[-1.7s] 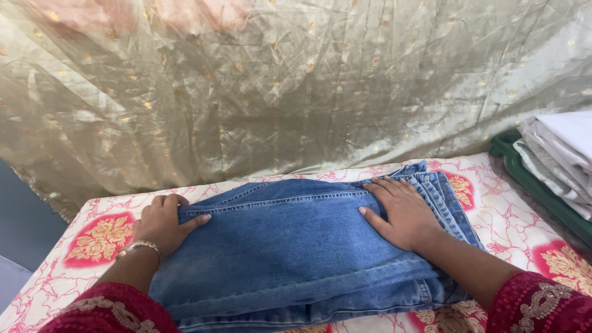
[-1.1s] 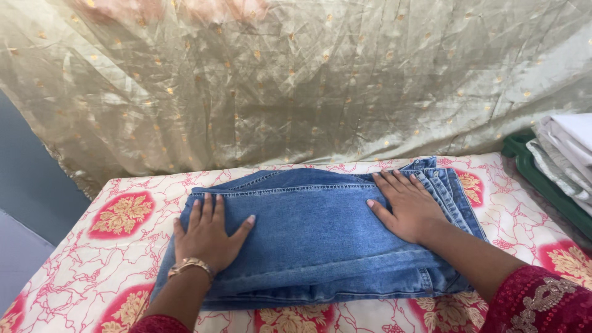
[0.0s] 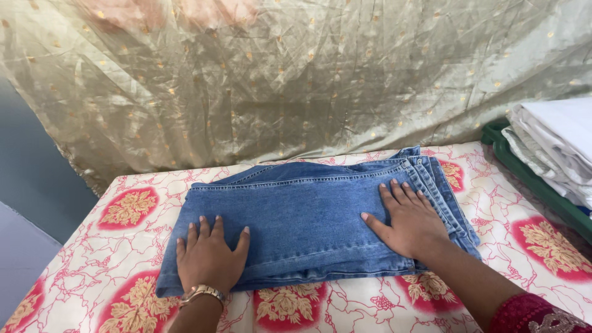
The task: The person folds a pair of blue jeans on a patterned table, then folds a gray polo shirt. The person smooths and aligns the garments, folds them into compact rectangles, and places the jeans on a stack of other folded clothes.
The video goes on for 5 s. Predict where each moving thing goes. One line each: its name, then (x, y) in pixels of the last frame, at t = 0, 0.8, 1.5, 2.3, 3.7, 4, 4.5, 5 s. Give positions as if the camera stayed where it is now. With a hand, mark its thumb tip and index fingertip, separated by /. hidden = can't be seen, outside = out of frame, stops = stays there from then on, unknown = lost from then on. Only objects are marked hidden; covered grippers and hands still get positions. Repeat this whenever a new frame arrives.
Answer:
blue denim jeans: (319, 222) (320, 218) (337, 210) (390, 186) (380, 198) (360, 207) (367, 215) (367, 210)
left hand: (247, 231)/(215, 215) (151, 243)/(186, 228) (228, 192)/(240, 177) (391, 156)/(393, 153) (339, 205)/(315, 190) (308, 202)/(290, 185) (308, 210)/(282, 216) (308, 208)/(284, 215)
right hand: (364, 215)/(385, 182) (315, 212)/(319, 195) (329, 173)/(322, 174) (373, 172)/(330, 188) (433, 165)/(429, 189) (417, 182)/(447, 178) (329, 160)/(337, 156) (324, 130)/(334, 132)

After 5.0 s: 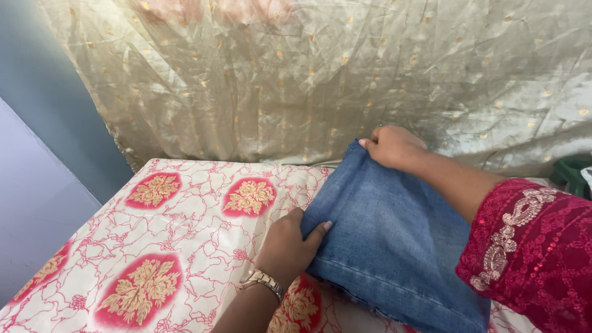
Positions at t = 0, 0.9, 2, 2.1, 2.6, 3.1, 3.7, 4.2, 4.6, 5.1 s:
blue denim jeans: (398, 236) (367, 240) (374, 246) (373, 246) (376, 249) (377, 239) (376, 239) (377, 241) (381, 252) (379, 249)
left hand: (328, 225)/(303, 227) (275, 200)/(279, 210) (318, 231)/(280, 225) (323, 231)/(278, 219) (363, 254)/(292, 214) (399, 289)/(358, 242) (411, 314)/(380, 247) (419, 320)/(408, 255) (342, 237)/(293, 218) (293, 215)/(298, 219)
right hand: (361, 142)/(373, 145) (366, 150)/(378, 154) (394, 190)/(417, 200) (403, 184)/(416, 196) (422, 214)/(432, 217) (428, 216)/(439, 219) (428, 203)/(438, 213) (428, 209)/(440, 209) (423, 209)/(443, 223) (439, 222)/(428, 214)

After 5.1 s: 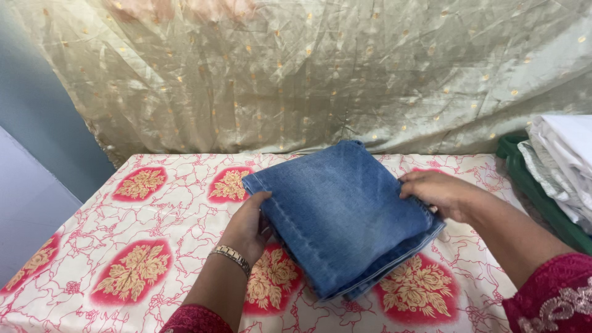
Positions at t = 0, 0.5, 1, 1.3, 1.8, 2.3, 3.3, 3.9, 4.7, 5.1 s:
blue denim jeans: (342, 217) (355, 203) (361, 206) (361, 206) (361, 206) (355, 209) (348, 214) (436, 174) outside outside
left hand: (267, 195)/(274, 199) (279, 212)/(281, 231) (332, 184)/(336, 159) (332, 186)/(327, 161) (337, 225)/(322, 191) (306, 200)/(280, 188) (270, 184)/(291, 192) (342, 140)/(368, 146) (554, 120)/(554, 129) (553, 116)/(553, 131)
right hand: (402, 194)/(394, 189) (392, 160)/(392, 156) (339, 188)/(353, 157) (371, 192)/(404, 163) (371, 225)/(395, 187) (410, 209)/(420, 216) (411, 190)/(396, 205) (522, 145)/(493, 161) outside outside

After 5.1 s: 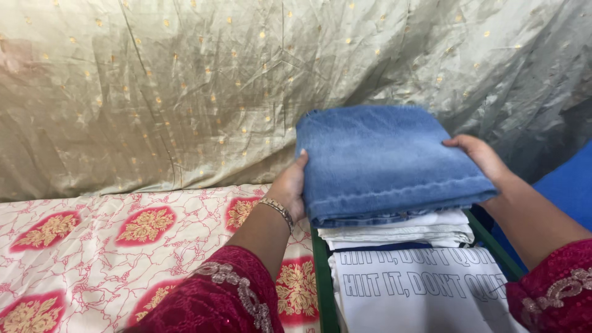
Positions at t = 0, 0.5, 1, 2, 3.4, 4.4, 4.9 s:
left hand: (306, 151)/(324, 160) (326, 151)/(303, 145) (383, 164)/(368, 133) (380, 170)/(359, 145) (78, 273)/(59, 236) outside outside
right hand: (450, 142)/(437, 155) (453, 156)/(455, 164) (386, 157)/(392, 130) (383, 160)/(389, 135) (92, 278)/(119, 234) outside outside

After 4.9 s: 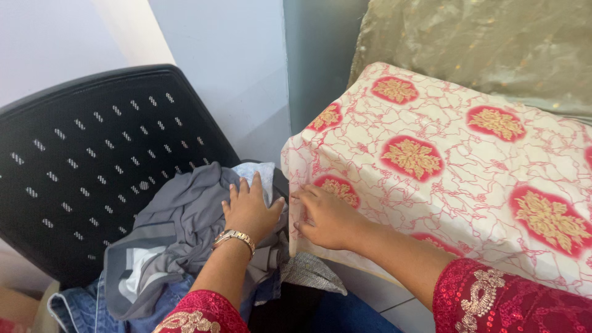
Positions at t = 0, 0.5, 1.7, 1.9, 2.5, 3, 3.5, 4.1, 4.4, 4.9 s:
gray polo shirt: (190, 231) (192, 233) (269, 194) (294, 172) outside outside outside outside outside outside
left hand: (283, 202)/(254, 173) (243, 229)/(225, 218) (280, 190)/(261, 154) (277, 131)/(280, 126) (531, 69)/(512, 99) (527, 81)/(517, 60) (477, 154)/(444, 138) (495, 148)/(481, 145) (507, 146)/(494, 145) (518, 183)/(523, 131)
right hand: (298, 227)/(296, 193) (283, 240)/(277, 195) (287, 145)/(276, 153) (305, 129)/(297, 123) (551, 108)/(525, 107) outside outside outside outside outside

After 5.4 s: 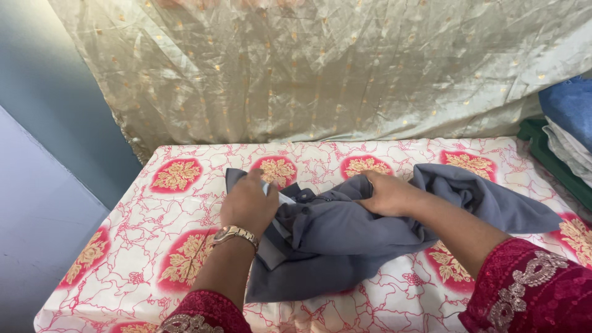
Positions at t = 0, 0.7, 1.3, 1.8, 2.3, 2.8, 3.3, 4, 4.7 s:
gray polo shirt: (370, 225) (359, 200) (372, 211) (372, 209) (380, 204) (387, 201) (386, 204) (381, 207) (375, 201)
left hand: (276, 183)/(259, 176) (249, 175)/(239, 162) (311, 210)/(304, 203) (336, 211)/(323, 212) (334, 196)/(321, 196) (335, 202)/(322, 196) (333, 206)/(325, 199) (332, 202)/(322, 196) (335, 208)/(343, 189)
right hand: (353, 202)/(358, 171) (397, 133)/(403, 132) (375, 214)/(398, 217) (341, 194)/(346, 194) (341, 198)/(340, 201) (344, 198)/(343, 199) (340, 203)/(342, 205) (339, 211)/(342, 208) (344, 212)/(347, 205)

